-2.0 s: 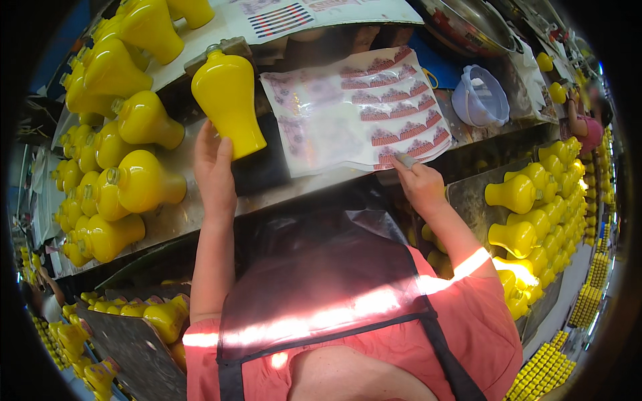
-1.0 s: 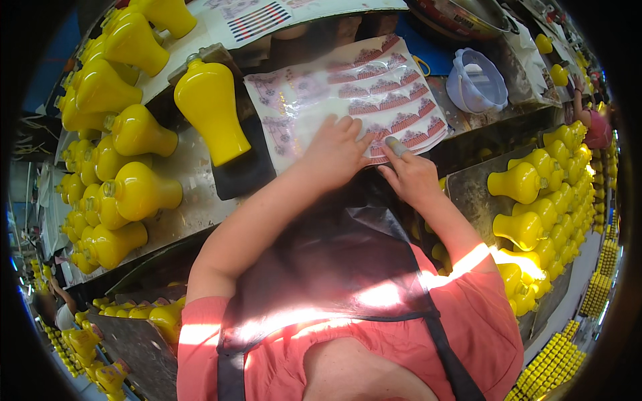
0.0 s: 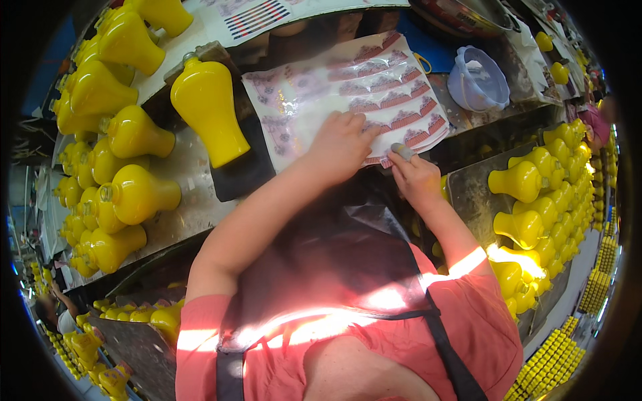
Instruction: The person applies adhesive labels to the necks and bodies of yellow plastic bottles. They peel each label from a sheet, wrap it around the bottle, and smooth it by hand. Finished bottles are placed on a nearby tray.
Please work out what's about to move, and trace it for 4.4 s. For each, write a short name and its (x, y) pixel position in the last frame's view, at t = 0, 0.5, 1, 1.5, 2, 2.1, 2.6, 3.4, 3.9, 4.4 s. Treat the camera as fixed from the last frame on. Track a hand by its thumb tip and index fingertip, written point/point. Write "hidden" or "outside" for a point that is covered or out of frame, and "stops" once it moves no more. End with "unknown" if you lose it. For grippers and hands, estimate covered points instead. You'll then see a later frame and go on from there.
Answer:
red patterned label strip: (386, 161) (397, 107) (245, 127) (180, 131) (165, 183) (168, 179) (188, 167) (207, 152) (192, 153) (188, 154)
flat brown scraper: hidden (429, 178) (364, 206) (343, 152) (330, 161) (328, 155) (322, 143) (325, 149) (289, 167) (289, 177)
left hand: (365, 145)/(376, 129) (374, 127)/(373, 104) (323, 115)/(298, 84) (223, 97)/(234, 76) (189, 154)/(175, 140) (191, 156)/(176, 145) (200, 158)/(190, 148) (225, 141)/(210, 131) (229, 149)/(205, 128) (222, 151)/(205, 127)
right hand: (393, 165)/(392, 151) (419, 120)/(400, 110) (326, 131)/(309, 91) (274, 105)/(259, 67) (272, 155)/(281, 153) (267, 148)/(280, 147) (268, 135)/(287, 134) (280, 127)/(293, 129) (243, 132)/(250, 102) (248, 140)/(254, 103)

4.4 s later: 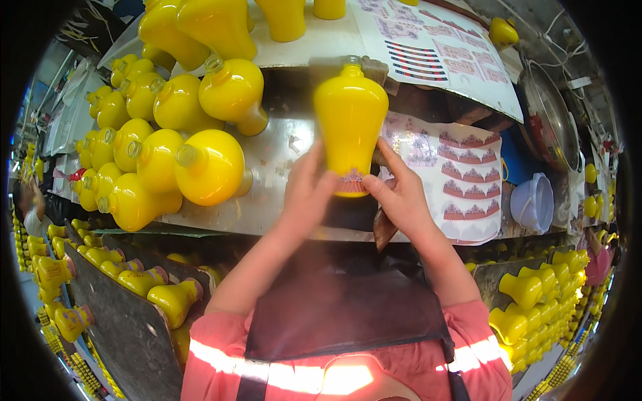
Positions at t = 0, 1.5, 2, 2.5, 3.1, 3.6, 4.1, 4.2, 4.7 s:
flat brown scraper: (384, 228) (379, 226) (379, 226) (380, 223) (368, 164) (390, 163) (350, 153) (333, 173) (376, 154)
left hand: (333, 172)/(318, 134) (341, 173)/(324, 136) (341, 175)/(323, 136) (340, 177)/(322, 138) (346, 187)/(325, 137) (336, 181)/(324, 134) (315, 173)/(319, 130) (315, 171)/(317, 131) (305, 182)/(310, 157)
right hand: (366, 176)/(377, 140) (361, 175)/(378, 135) (361, 176)/(379, 136) (368, 174)/(376, 142) (373, 172)/(371, 151) (385, 169)/(394, 148) (359, 175)/(351, 160) (350, 177)/(343, 161) (386, 157)/(381, 141)

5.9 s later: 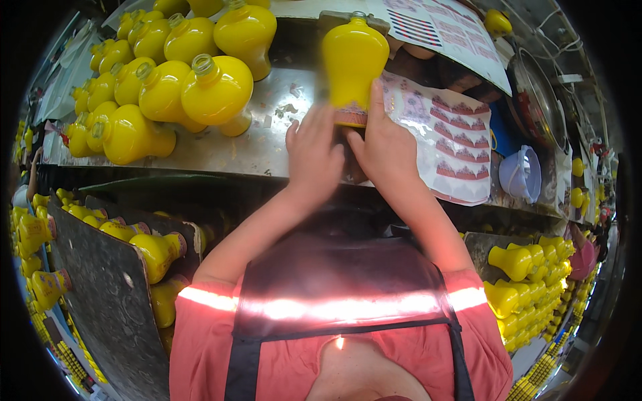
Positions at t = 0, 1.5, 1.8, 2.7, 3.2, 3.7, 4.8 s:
flat brown scraper: (354, 168) (374, 157) (383, 159) (374, 162) stops
left hand: (336, 146)/(328, 106) (353, 123)/(342, 74) (352, 125)/(340, 70) (350, 129)/(347, 79) (345, 128)/(333, 73) (341, 108)/(321, 68) (340, 108)/(320, 68)
right hand: (357, 131)/(385, 83) (354, 113)/(381, 76) (366, 120)/(381, 91) (365, 117)/(365, 108) (364, 113)/(365, 96) (359, 115)/(363, 90) (360, 115)/(362, 89)

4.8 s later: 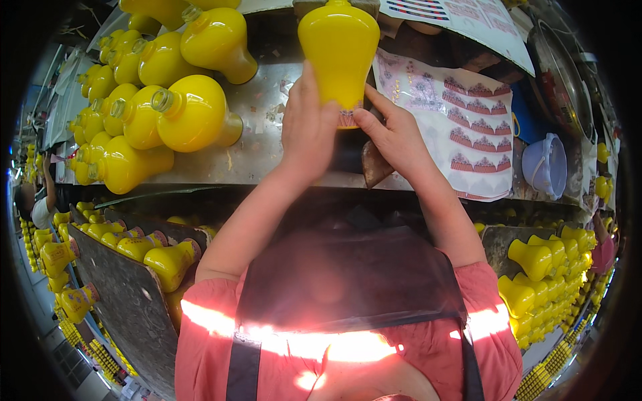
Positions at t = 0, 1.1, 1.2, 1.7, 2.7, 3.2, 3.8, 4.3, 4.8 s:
red patterned label strip: (346, 118) (347, 115) (344, 114) (331, 114) (346, 116) stops
flat brown scraper: (375, 164) (394, 139) (397, 127) (361, 109) (362, 148) (390, 123) (386, 128) (382, 148) (366, 200)
left hand: (333, 106)/(306, 62) (337, 113)/(304, 68) (339, 116)/(306, 68) (344, 125)/(311, 72) (328, 112)/(310, 69) (334, 128)/(332, 116) (340, 130)/(334, 116) (335, 125)/(333, 117) (337, 130)/(338, 117)
right hand: (357, 111)/(359, 79) (379, 95)/(367, 95) (384, 92)/(373, 92) (369, 115)/(369, 91) (378, 142)/(365, 133) (390, 125)/(397, 102) (386, 128)/(393, 106) (387, 128)/(379, 108) (366, 157)/(348, 130)

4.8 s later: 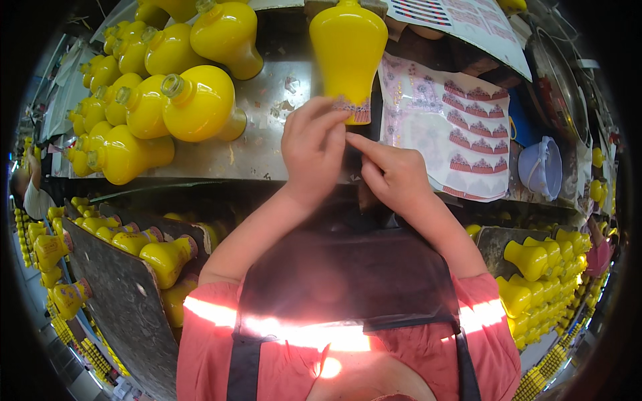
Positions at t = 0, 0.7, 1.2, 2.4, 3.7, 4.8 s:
red patterned label strip: (356, 113) (349, 114) (348, 111) (347, 113) (350, 115) (341, 114)
flat brown scraper: (369, 196) (378, 156) (381, 153) (379, 89) (380, 101) (374, 130)
left hand: (342, 127)/(343, 114) (344, 112)/(322, 82) (350, 116)/(320, 82) (351, 128)/(329, 78) (346, 117)/(322, 66) (344, 117)/(334, 64)
right hand: (369, 154)/(353, 127) (361, 106)/(356, 88) (360, 105)/(354, 94) (387, 103)/(386, 77) (383, 106)/(390, 83) (384, 120)/(388, 105)

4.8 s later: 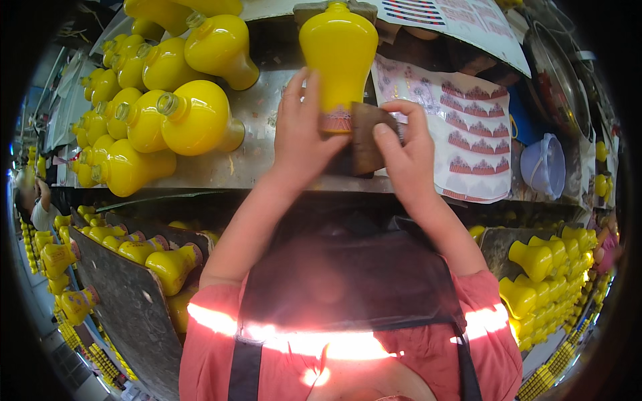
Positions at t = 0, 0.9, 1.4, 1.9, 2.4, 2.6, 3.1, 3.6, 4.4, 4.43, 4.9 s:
flat brown scraper: (369, 136) (359, 150) (351, 149) (363, 105) (350, 110) (360, 89) (371, 96) (373, 142) (366, 116) (361, 120) (362, 87)
left hand: (340, 125)/(326, 72) (339, 123)/(330, 78) (336, 123)/(327, 73) (341, 130)/(319, 73) (350, 130)/(327, 71) (348, 130)/(323, 71) (348, 131)/(318, 65) (341, 135)/(323, 70) (350, 131)/(322, 66) (349, 130)/(324, 65) (345, 130)/(312, 65)
right hand: (379, 127)/(383, 110) (377, 140)/(378, 124) (368, 137)/(372, 119) (369, 106)/(369, 85) (369, 107)/(355, 85) (376, 102)/(368, 79) (383, 107)/(383, 82) (374, 131)/(380, 115) (375, 114)/(377, 90) (373, 115)/(374, 91) (367, 106)/(363, 85)

